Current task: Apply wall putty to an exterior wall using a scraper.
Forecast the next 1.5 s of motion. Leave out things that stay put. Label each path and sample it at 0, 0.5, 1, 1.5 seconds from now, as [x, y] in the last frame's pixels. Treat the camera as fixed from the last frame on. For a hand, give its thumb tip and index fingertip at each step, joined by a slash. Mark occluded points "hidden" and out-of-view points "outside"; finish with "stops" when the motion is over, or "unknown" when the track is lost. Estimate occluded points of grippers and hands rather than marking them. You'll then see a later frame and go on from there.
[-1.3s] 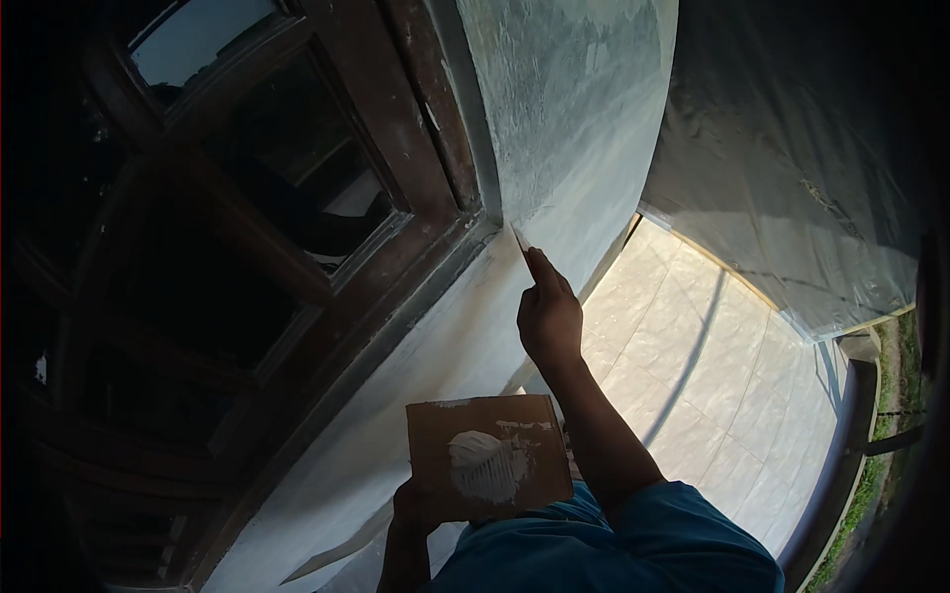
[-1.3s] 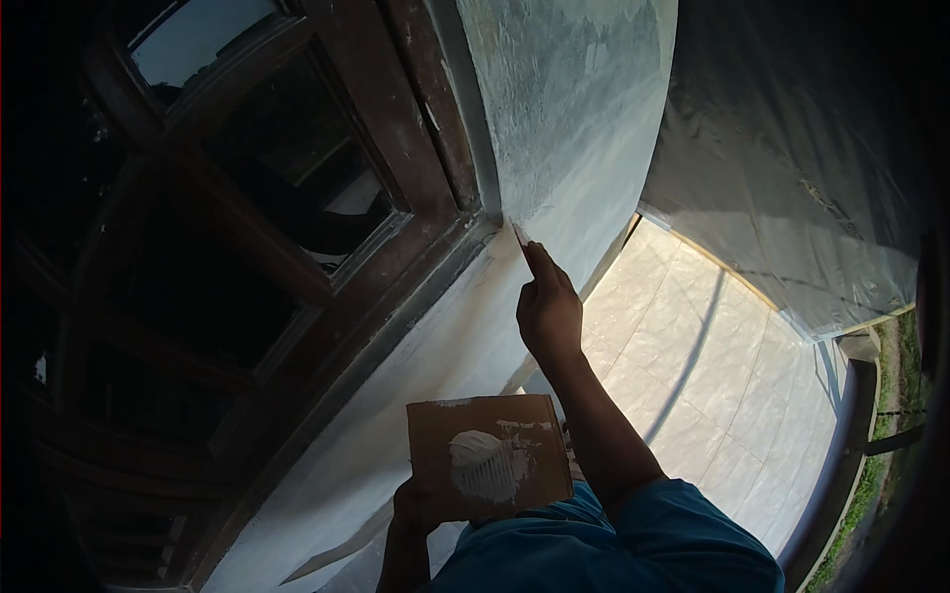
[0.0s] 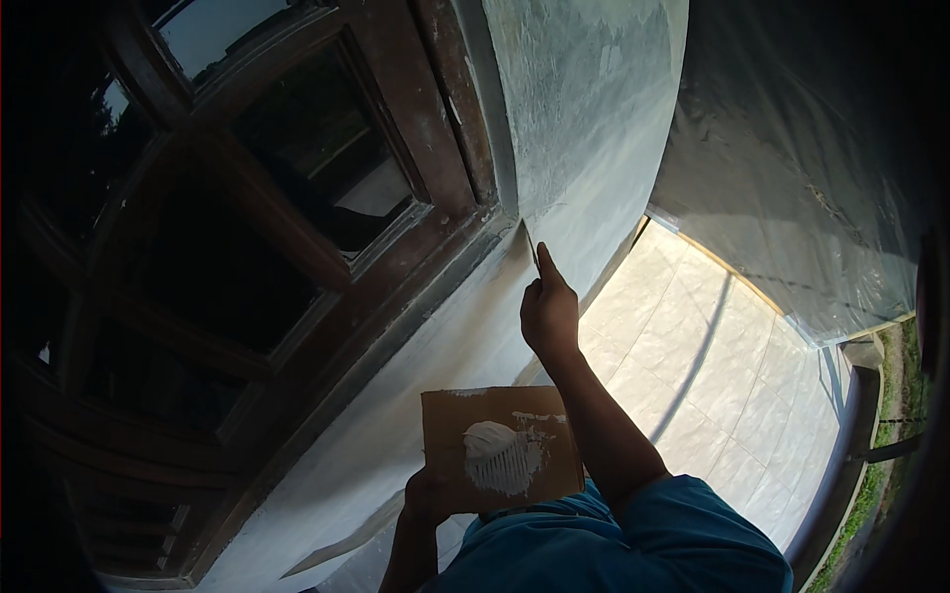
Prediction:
putty scraper: [531, 245] [558, 226] [579, 351] [689, 355]
cardboard palette with white putty: [502, 448] [497, 447] [518, 439] [590, 404]
left hand: [431, 478]/[451, 457] [427, 470]/[447, 455] [451, 464]/[474, 447] [516, 439]/[559, 439]
right hand: [538, 283]/[542, 245] [555, 267]/[562, 229] [594, 376]/[589, 351] [711, 353]/[702, 341]

